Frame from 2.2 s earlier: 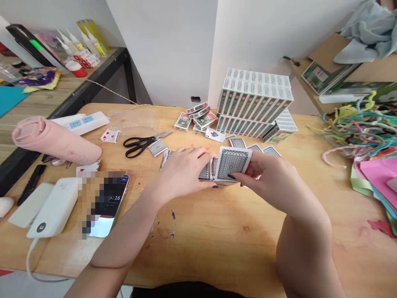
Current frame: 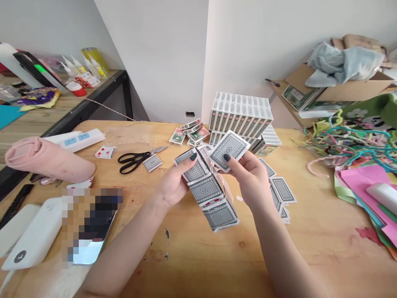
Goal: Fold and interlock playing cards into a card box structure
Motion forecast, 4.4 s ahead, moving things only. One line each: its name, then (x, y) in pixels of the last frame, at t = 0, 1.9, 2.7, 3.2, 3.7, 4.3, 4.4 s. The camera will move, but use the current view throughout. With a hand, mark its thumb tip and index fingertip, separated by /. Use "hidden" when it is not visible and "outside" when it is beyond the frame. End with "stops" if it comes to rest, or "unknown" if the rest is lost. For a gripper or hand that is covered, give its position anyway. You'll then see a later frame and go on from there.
box made of playing cards: (207, 189) (186, 184) (187, 187) (203, 190) (173, 182) (156, 170) (156, 170)
two of spades playing card: (229, 151) (215, 170) (215, 170) (215, 170) (215, 170) (211, 166) (212, 167)
king of clubs playing card: hidden (240, 172) (262, 146) (289, 151) (253, 147) (239, 159) (239, 159)
left hand: (198, 158)/(203, 158) (183, 152)/(186, 150) (181, 147)/(190, 152) (206, 180)/(212, 183) (156, 158)/(164, 158) (132, 142)/(140, 135) (132, 142)/(139, 135)
right hand: (226, 157)/(223, 152) (240, 171)/(246, 164) (267, 155)/(268, 177) (273, 163)/(279, 171) (255, 154)/(253, 157) (208, 175)/(215, 158) (211, 175)/(216, 160)

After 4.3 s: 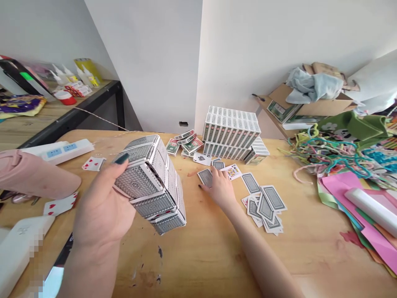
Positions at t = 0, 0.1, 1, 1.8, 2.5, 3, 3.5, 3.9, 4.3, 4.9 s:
box made of playing cards: (153, 185) (153, 184) (163, 187) (165, 187) (175, 191) (169, 187) (170, 189) (170, 189) (172, 190) (181, 189)
two of spades playing card: (206, 177) (207, 178) (211, 179) (205, 198) stops
king of clubs playing card: (231, 172) (231, 172) (231, 172) (231, 172) (231, 172) (231, 172) (227, 181) (224, 187) (226, 186) (214, 198)
six of hearts playing card: (218, 166) (218, 166) (218, 166) (226, 165) (228, 172) (216, 179) (214, 186) stops
left hand: (129, 157)/(138, 149) (129, 157)/(136, 149) (153, 160)/(157, 154) (157, 161)/(163, 162) (172, 166)/(178, 168) (163, 162)/(168, 164) (166, 162)/(171, 163) (166, 162)/(171, 161) (168, 165)/(172, 161) (170, 168)/(177, 170)
right hand: (203, 185)/(209, 168) (206, 186)/(210, 170) (212, 174)/(214, 181) (233, 162)/(216, 160) (233, 163)/(218, 160) (216, 180)/(216, 173) (227, 179)/(233, 169) (227, 188)/(230, 174) (227, 190)/(230, 180) (216, 203)/(206, 200)

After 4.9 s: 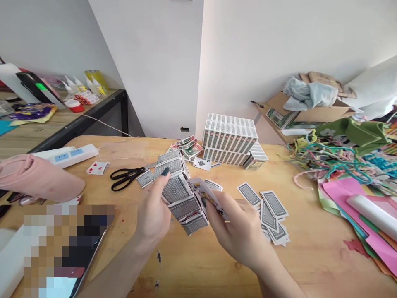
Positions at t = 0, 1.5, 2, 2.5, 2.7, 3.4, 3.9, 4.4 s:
box made of playing cards: (181, 192) (174, 179) (182, 180) (183, 182) (185, 184) (181, 184) (183, 197) (187, 208)
king of clubs playing card: (208, 197) (200, 195) (206, 198) (208, 201) (217, 209) (204, 201) (232, 178) (222, 179)
left hand: (170, 172)/(176, 173) (188, 185)/(190, 191) (196, 190)/(197, 200) (188, 192)/(189, 189) (187, 190)/(183, 181) (177, 183)/(185, 183) (135, 187)/(126, 164) (180, 181)/(181, 169)
right hand: (213, 205)/(204, 202) (210, 205)/(201, 198) (216, 206)/(210, 212) (218, 220)/(204, 212) (221, 215)/(210, 211) (214, 212)/(201, 198) (227, 176)/(228, 186) (217, 178)/(224, 191)

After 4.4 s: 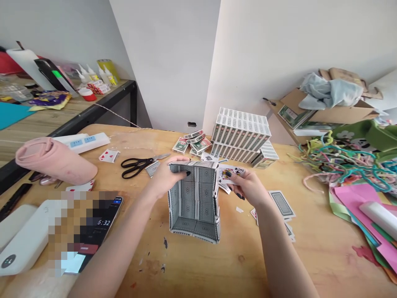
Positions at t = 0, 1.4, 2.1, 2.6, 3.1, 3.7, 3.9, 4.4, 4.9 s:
king of clubs playing card: (231, 174) (229, 178) (226, 178) (227, 178) (228, 179) (228, 181) (229, 181) (227, 183) (229, 177)
right hand: (226, 173)/(232, 186) (225, 179)/(217, 181) (224, 181)/(225, 189) (228, 181)/(228, 194) (229, 182)/(230, 195) (231, 187)/(232, 196) (231, 190)/(230, 195) (233, 193)/(231, 193) (230, 183)/(229, 194)

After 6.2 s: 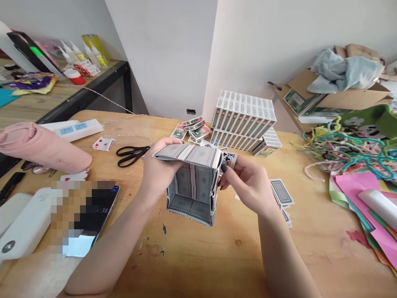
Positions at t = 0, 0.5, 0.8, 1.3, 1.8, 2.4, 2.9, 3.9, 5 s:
box made of playing cards: (191, 182) (197, 155) (202, 147) (205, 144) (200, 140) (201, 142) (205, 143) (201, 138) (203, 137)
king of clubs playing card: (228, 161) (217, 172) (225, 175) (197, 175) (204, 177) (211, 180) (225, 184) (226, 168) (217, 163)
left hand: (189, 157)/(183, 145) (175, 144)/(170, 140) (165, 139)/(183, 142) (186, 149)/(189, 144) (193, 156)/(189, 138) (199, 165)/(189, 147) (215, 188)/(219, 180) (198, 168)/(196, 155) (204, 169)/(204, 157)
right hand: (225, 168)/(223, 172) (202, 180)/(213, 166) (207, 174)/(223, 167) (190, 196)/(196, 172) (209, 168)/(215, 172) (211, 175)/(205, 176) (223, 181)/(229, 185) (219, 167)/(206, 159) (222, 156)/(212, 154)

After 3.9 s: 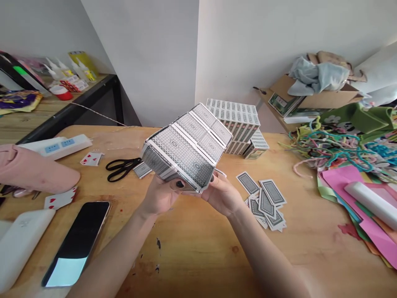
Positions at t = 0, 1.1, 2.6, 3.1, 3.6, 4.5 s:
box made of playing cards: (187, 149) (189, 147) (192, 188) (170, 222) (172, 222) (178, 215)
king of clubs playing card: (214, 176) (206, 172) (219, 185) (205, 204) (206, 193) (207, 182)
left hand: (186, 180)/(184, 166) (192, 180)/(192, 167) (198, 184)/(199, 177) (195, 180)/(198, 178) (200, 178)/(199, 180) (196, 171)/(196, 171)
right hand: (206, 177)/(195, 169) (209, 165)/(200, 163) (210, 189)/(216, 189) (212, 213)/(199, 197) (200, 198)/(207, 200) (208, 182)/(219, 188)

